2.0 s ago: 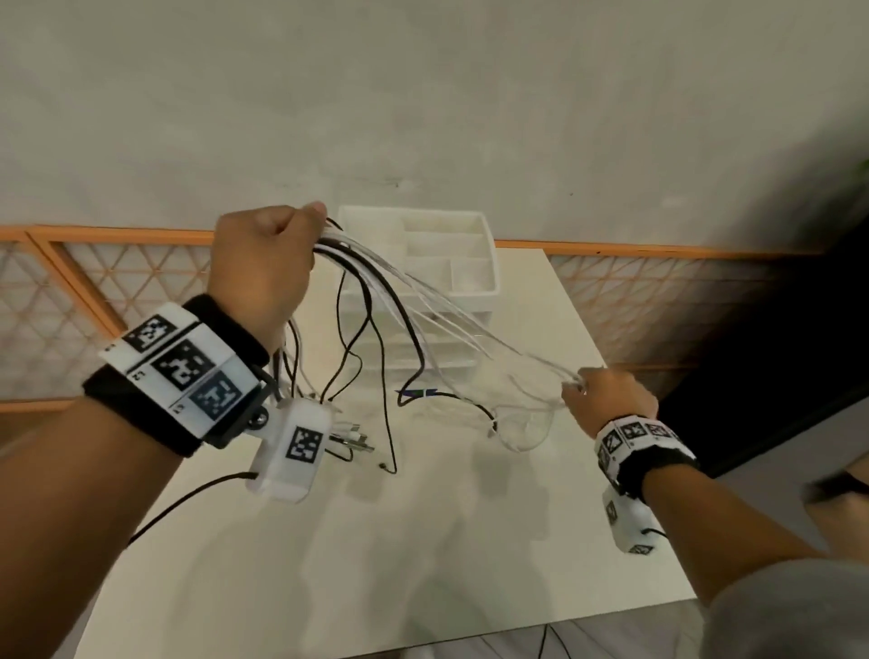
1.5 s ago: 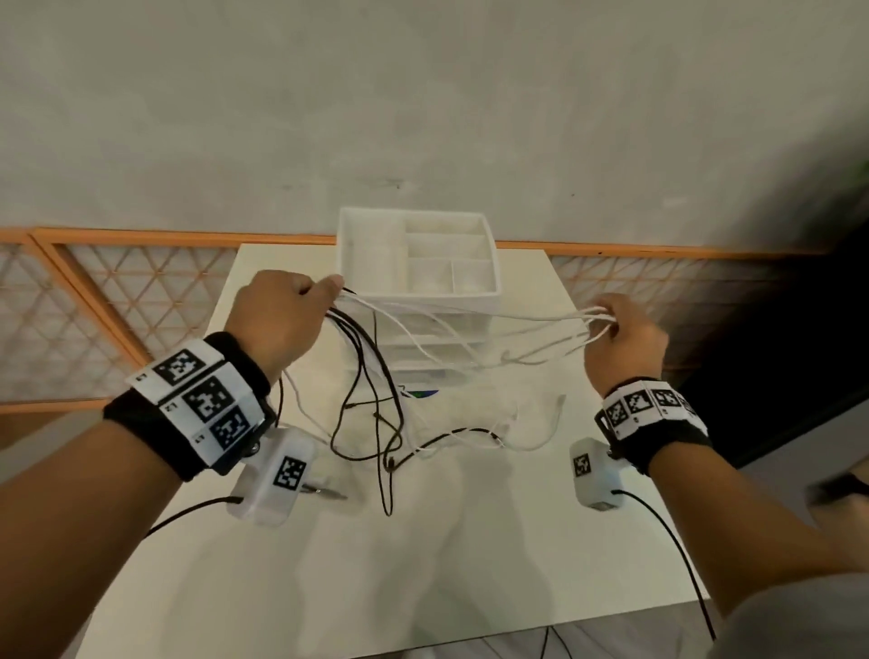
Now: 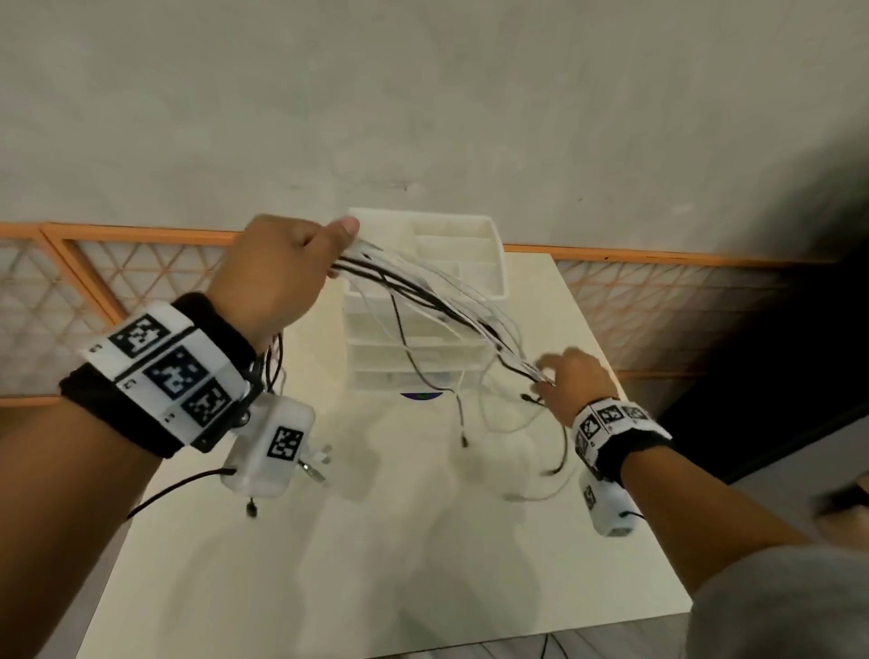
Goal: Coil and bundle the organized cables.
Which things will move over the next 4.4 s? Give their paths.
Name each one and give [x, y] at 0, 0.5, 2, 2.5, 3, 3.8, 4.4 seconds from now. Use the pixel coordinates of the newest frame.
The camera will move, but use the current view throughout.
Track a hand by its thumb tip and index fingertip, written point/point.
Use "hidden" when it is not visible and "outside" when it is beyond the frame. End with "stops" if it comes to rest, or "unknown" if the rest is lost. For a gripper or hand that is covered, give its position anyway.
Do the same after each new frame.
bunch of black and white cables: [428, 299] [439, 342] [462, 327] [500, 406] [504, 448] [487, 462] [494, 433]
left hand: [351, 211]/[321, 282] [445, 270]/[402, 325] [372, 310]/[366, 345] [420, 363]/[408, 399] [375, 473]/[364, 502] [360, 471]/[370, 474] [335, 356]/[380, 396]
right hand: [532, 383]/[536, 373] [430, 354]/[440, 277] [565, 330]/[554, 319] [553, 398]/[544, 359] [442, 480]/[452, 487] [361, 493]/[350, 446] [387, 418]/[375, 395]

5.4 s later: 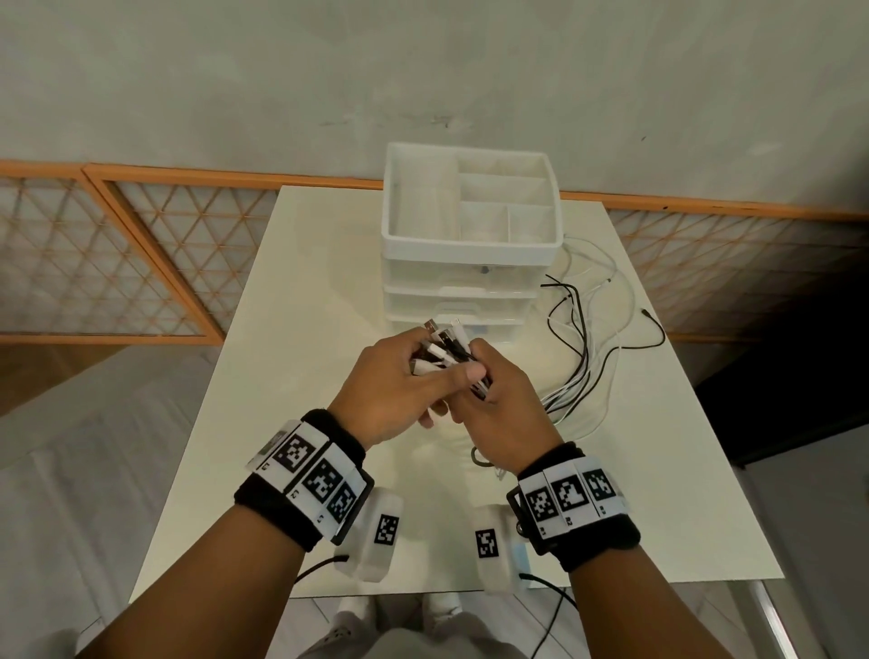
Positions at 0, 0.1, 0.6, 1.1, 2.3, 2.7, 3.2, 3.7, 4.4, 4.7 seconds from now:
bunch of black and white cables: [568, 387] [566, 386] [568, 386] [559, 389] [559, 386] [558, 389] [565, 383] [571, 366] [473, 273] [410, 325]
left hand: [480, 357]/[465, 359] [468, 361]/[457, 362] [403, 297]/[449, 315] [400, 307]/[424, 349] [419, 339]/[421, 351] [422, 352]/[412, 356] [414, 302]/[398, 295] [471, 319]/[448, 403] [441, 261]/[456, 301] [457, 294]/[444, 331]
right hand: [442, 375]/[450, 377] [439, 372]/[450, 371] [450, 361]/[435, 332] [431, 371]/[435, 375] [414, 378]/[443, 354] [421, 392]/[416, 386] [430, 398]/[459, 414] [461, 355]/[454, 386] [492, 315]/[485, 285] [462, 353]/[440, 315]

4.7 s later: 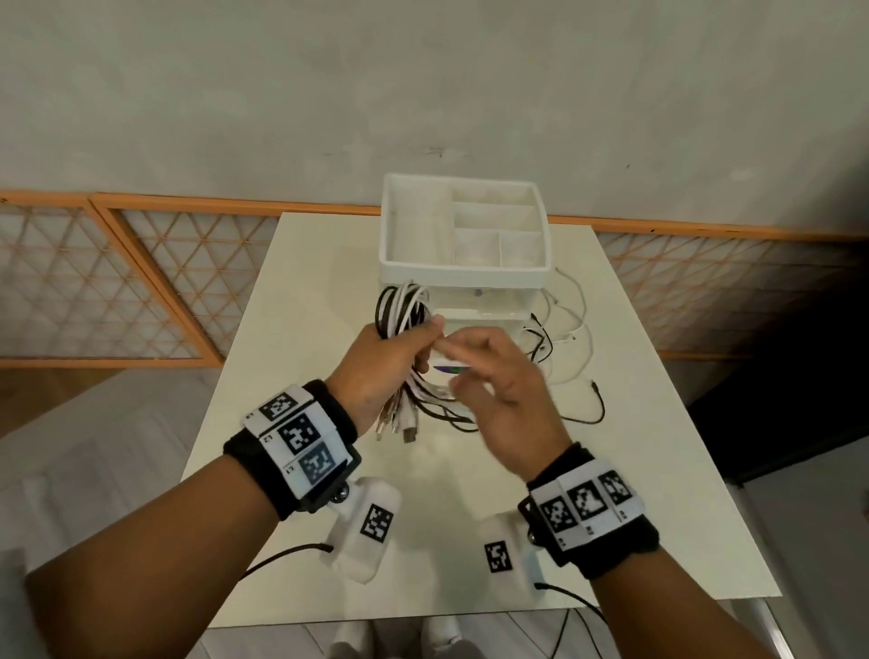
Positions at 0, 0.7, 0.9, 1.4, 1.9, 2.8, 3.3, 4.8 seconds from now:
bunch of black and white cables: [407, 347] [433, 355] [417, 338] [430, 360] [439, 358] [406, 315] [381, 302] [414, 307]
left hand: [451, 317]/[439, 351] [462, 359]/[456, 367] [455, 323]/[439, 355] [466, 371]/[437, 385] [455, 375]/[444, 396] [442, 313]/[423, 318] [397, 267]/[398, 277] [455, 286]/[450, 310]
right hand: [457, 373]/[435, 337] [460, 323]/[432, 310] [417, 393]/[428, 300] [476, 392]/[504, 405] [466, 362]/[488, 372] [425, 360]/[415, 352] [453, 392]/[444, 352] [454, 400]/[456, 411]

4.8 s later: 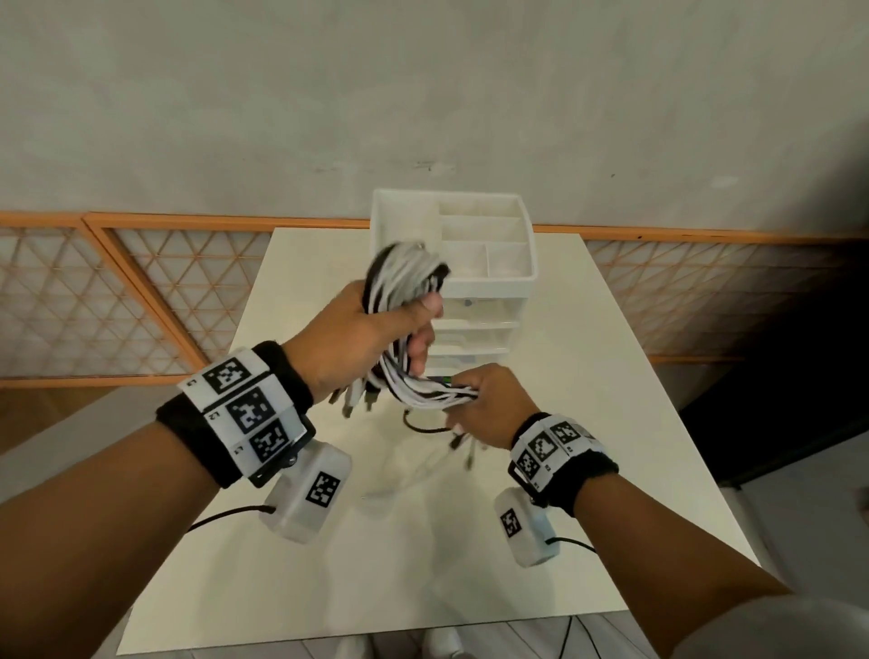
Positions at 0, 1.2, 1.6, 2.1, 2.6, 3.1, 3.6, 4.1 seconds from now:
bunch of black and white cables: [402, 319] [413, 314] [402, 323] [372, 308] [398, 330] [420, 355] [397, 336] [414, 336]
left hand: [440, 298]/[436, 322] [475, 299]/[416, 306] [441, 296]/[435, 299] [410, 292]/[405, 299] [439, 351]/[434, 337] [450, 377]/[446, 353] [429, 346]/[421, 340] [446, 342]/[450, 334]
right hand: [445, 410]/[446, 421] [447, 337]/[433, 337] [428, 339]/[406, 332] [416, 382]/[425, 331] [459, 399]/[444, 407] [445, 367]/[436, 337] [446, 355]/[435, 378] [454, 302]/[448, 314]

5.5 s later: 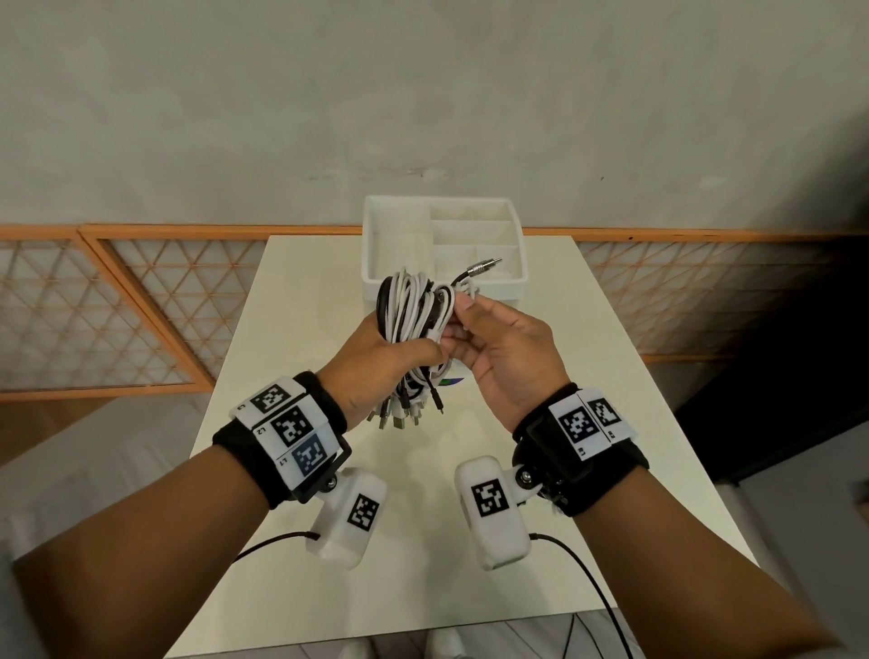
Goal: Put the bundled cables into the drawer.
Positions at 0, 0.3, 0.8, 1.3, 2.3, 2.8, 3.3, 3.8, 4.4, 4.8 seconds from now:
bunch of black and white cables: [413, 334] [407, 336] [413, 336] [413, 342] [417, 352] [408, 341] [430, 326] [440, 328] [534, 314] [520, 325]
left hand: [445, 354]/[453, 329] [437, 358]/[450, 336] [448, 356]/[460, 316] [451, 375]/[464, 360] [460, 370]/[459, 357] [436, 347]/[452, 336] [459, 346]/[472, 335] [465, 351]/[467, 339] [439, 359]/[438, 358] [461, 353]/[457, 355]
right hand: [459, 303]/[446, 300] [447, 305]/[435, 311] [454, 307]/[441, 314] [437, 341]/[438, 364] [451, 356]/[454, 354] [441, 333]/[462, 324] [407, 375]/[430, 291] [419, 371]/[441, 296] [505, 330]/[537, 285] [498, 344]/[524, 299]

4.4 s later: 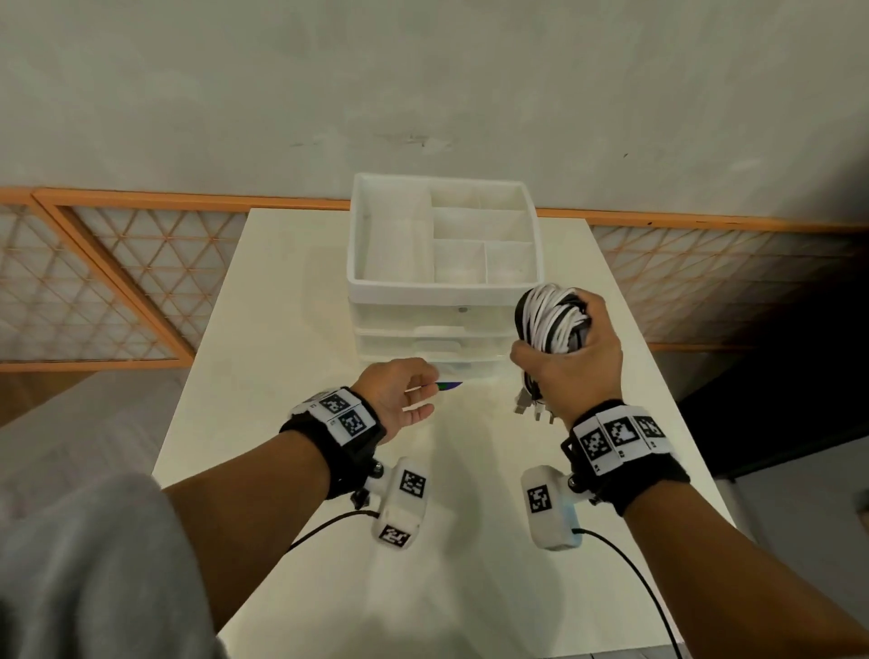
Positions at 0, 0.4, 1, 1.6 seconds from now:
bunch of black and white cables: [550, 330] [532, 340] [465, 319] [421, 382]
translucent plastic drawer: [441, 371] [429, 365] [428, 396] [427, 406]
left hand: [435, 373]/[434, 372] [461, 366]/[457, 368] [441, 435]/[433, 398] [419, 413]/[426, 363]
right hand: [514, 347]/[556, 296] [505, 361]/[539, 310] [447, 357]/[460, 288] [433, 415]/[408, 363]

